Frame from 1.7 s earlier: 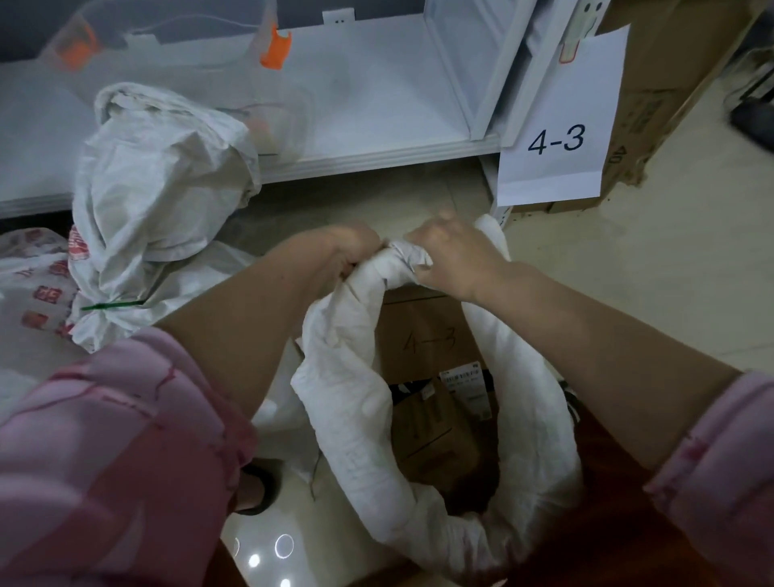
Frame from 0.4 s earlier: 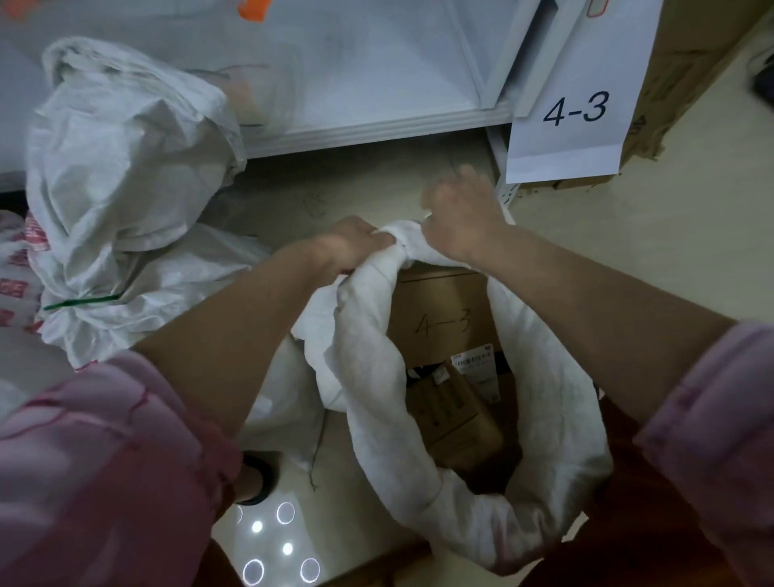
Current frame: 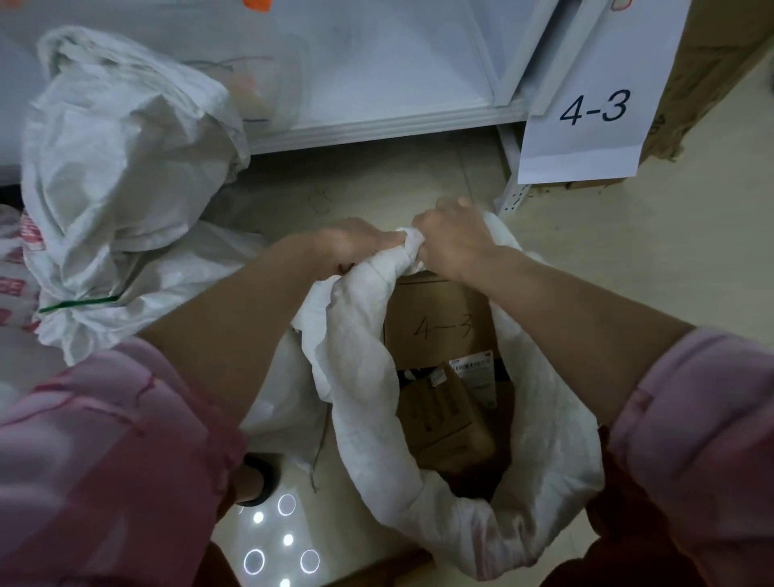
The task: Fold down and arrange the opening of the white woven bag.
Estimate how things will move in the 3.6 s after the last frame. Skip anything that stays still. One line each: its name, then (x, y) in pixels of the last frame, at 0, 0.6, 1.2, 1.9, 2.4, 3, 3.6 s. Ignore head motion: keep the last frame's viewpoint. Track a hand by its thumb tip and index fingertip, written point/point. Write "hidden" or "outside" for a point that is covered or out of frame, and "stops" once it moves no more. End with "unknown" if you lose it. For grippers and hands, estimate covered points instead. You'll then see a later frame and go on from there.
white woven bag with cardboard boxes: (447, 393) (444, 379) (424, 350) (433, 376) (441, 374) (431, 346) (422, 374)
left hand: (405, 232)/(391, 254) (333, 327)/(321, 320) (329, 335)/(344, 329) (337, 320)/(321, 334) (329, 350)/(311, 354) (324, 347)/(338, 354) (371, 433)/(377, 412)
right hand: (423, 237)/(427, 240) (438, 222)/(441, 218) (407, 238)/(400, 237) (437, 234)/(431, 232) (446, 218)/(446, 212) (399, 424)/(401, 414) (511, 427)/(491, 420)

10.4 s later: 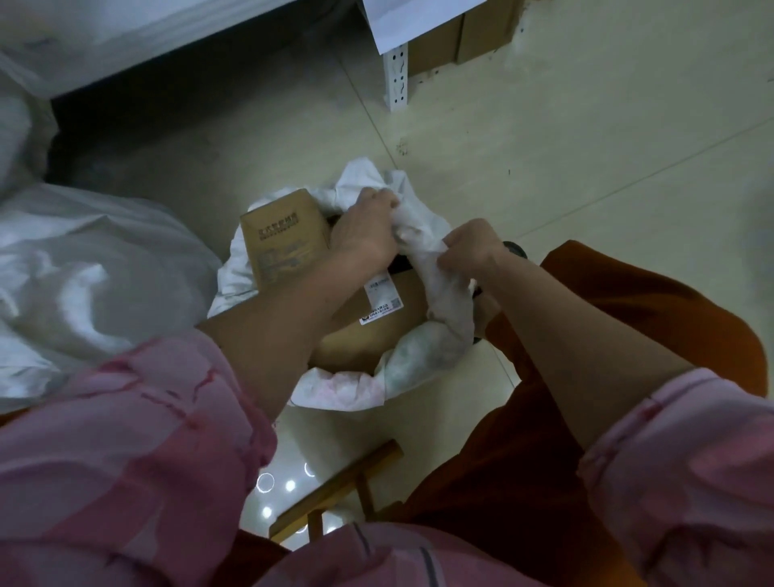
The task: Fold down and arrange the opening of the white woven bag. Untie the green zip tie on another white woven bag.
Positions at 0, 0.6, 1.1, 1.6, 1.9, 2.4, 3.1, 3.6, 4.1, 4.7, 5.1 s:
white woven bag with cardboard boxes: (363, 297) (362, 307) (344, 294) (355, 278) (354, 270) (320, 158) (301, 185) stops
left hand: (389, 232)/(396, 198) (384, 171)/(356, 177) (328, 134)/(317, 148) (269, 292)/(246, 308) (248, 262)/(242, 272) (213, 158)/(201, 162) outside outside outside outside outside
right hand: (443, 257)/(451, 259) (452, 210)/(455, 196) (383, 172)/(389, 180) (406, 195)/(433, 169) (412, 179)/(423, 172) (385, 99)/(391, 99) (59, 223)/(47, 237) outside outside outside outside

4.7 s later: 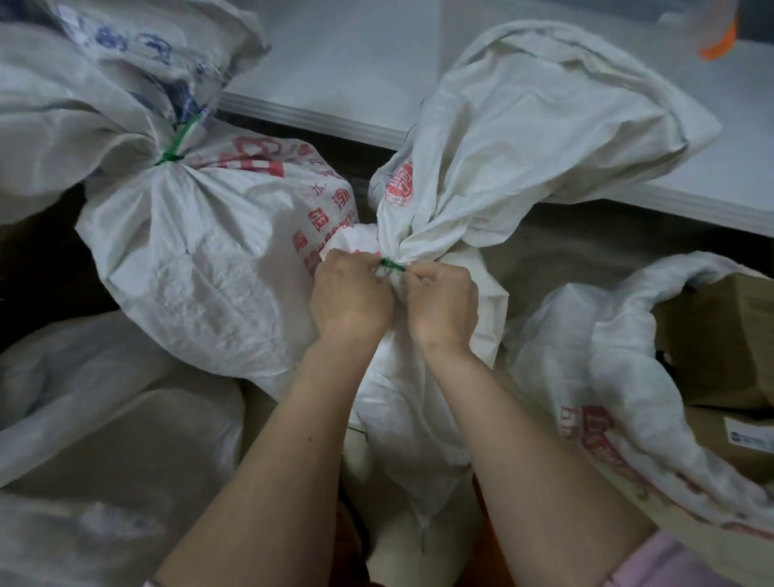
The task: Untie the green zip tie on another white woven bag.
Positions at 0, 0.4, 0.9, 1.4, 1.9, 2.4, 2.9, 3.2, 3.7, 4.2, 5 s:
green zip tie: (392, 264) (393, 270) (396, 280) (393, 272) (409, 271) (422, 271) (426, 272) (422, 271) (426, 269) (455, 276) (557, 270)
left hand: (377, 277)/(383, 252) (380, 282)/(389, 260) (375, 288)/(384, 269) (376, 288)/(385, 262) (392, 281)/(405, 272) (412, 266)/(409, 257) (416, 270)/(418, 263) (406, 275)/(413, 269) (383, 259)/(390, 255) (400, 277)/(400, 242) (474, 334)/(464, 336)
right hand: (414, 274)/(400, 283) (407, 267)/(406, 290) (401, 272)/(398, 282) (401, 275)/(400, 270) (410, 270)/(414, 265) (424, 281)/(428, 282) (432, 280)/(431, 280) (429, 280)/(428, 283) (425, 274)/(429, 279) (472, 256)/(484, 249) (738, 238)/(754, 243)

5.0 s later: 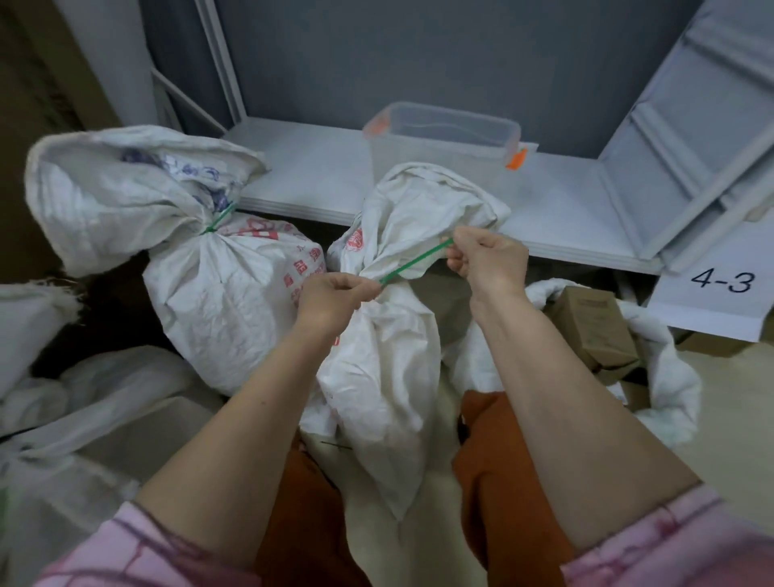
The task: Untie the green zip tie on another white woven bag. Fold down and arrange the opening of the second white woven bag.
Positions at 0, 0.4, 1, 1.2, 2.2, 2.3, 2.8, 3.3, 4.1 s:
white woven bag with red print: (387, 315) (387, 315) (398, 289) (401, 290) (438, 277) (447, 283) (458, 257) (439, 270) (410, 271)
green zip tie: (415, 260) (425, 159) (463, 146) hidden hidden hidden hidden hidden hidden
left hand: (378, 283)/(375, 287) (364, 178)/(362, 176) (400, 178)/(398, 173) (404, 187)/(402, 182) (458, 64)/(472, 38) (472, 54)/(480, 33) outside (494, 15)/outside (332, 4)/outside
right hand: (454, 234)/(452, 233) (495, 144)/(492, 142) (493, 144)/(501, 133) (465, 155)/(465, 160) outside/(541, 10) outside outside outside outside

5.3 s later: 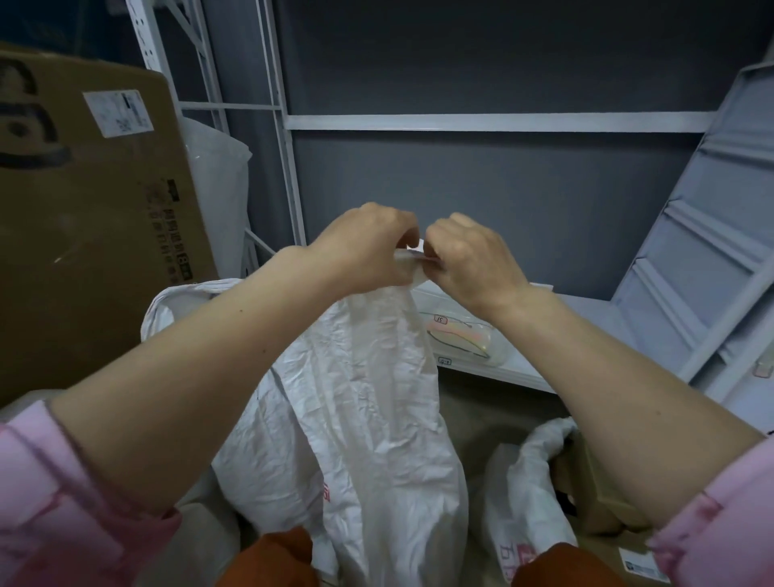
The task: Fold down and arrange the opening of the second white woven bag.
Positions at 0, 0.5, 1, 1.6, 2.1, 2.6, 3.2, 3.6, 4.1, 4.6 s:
white woven bag with red print: (381, 424) (368, 425) (371, 423) (378, 425) (389, 419) (403, 429) (437, 474) (449, 475) (477, 467) (483, 464)
left hand: (420, 262)/(410, 246) (369, 262)/(368, 250) (378, 278)/(374, 264) (371, 300)/(367, 268) (410, 331)/(418, 323) (403, 268)/(413, 256) (459, 320)/(458, 324) (487, 301)/(465, 292) (453, 281)/(459, 286) (445, 289)/(442, 281)
right hand: (429, 256)/(439, 258) (410, 265)/(426, 265) (408, 276)/(413, 253) (415, 267)/(421, 267) (437, 270)/(451, 284) (472, 331)/(463, 325) (528, 341)/(509, 344) (517, 317)/(514, 312) (524, 279)/(526, 291) (521, 269)/(512, 283)

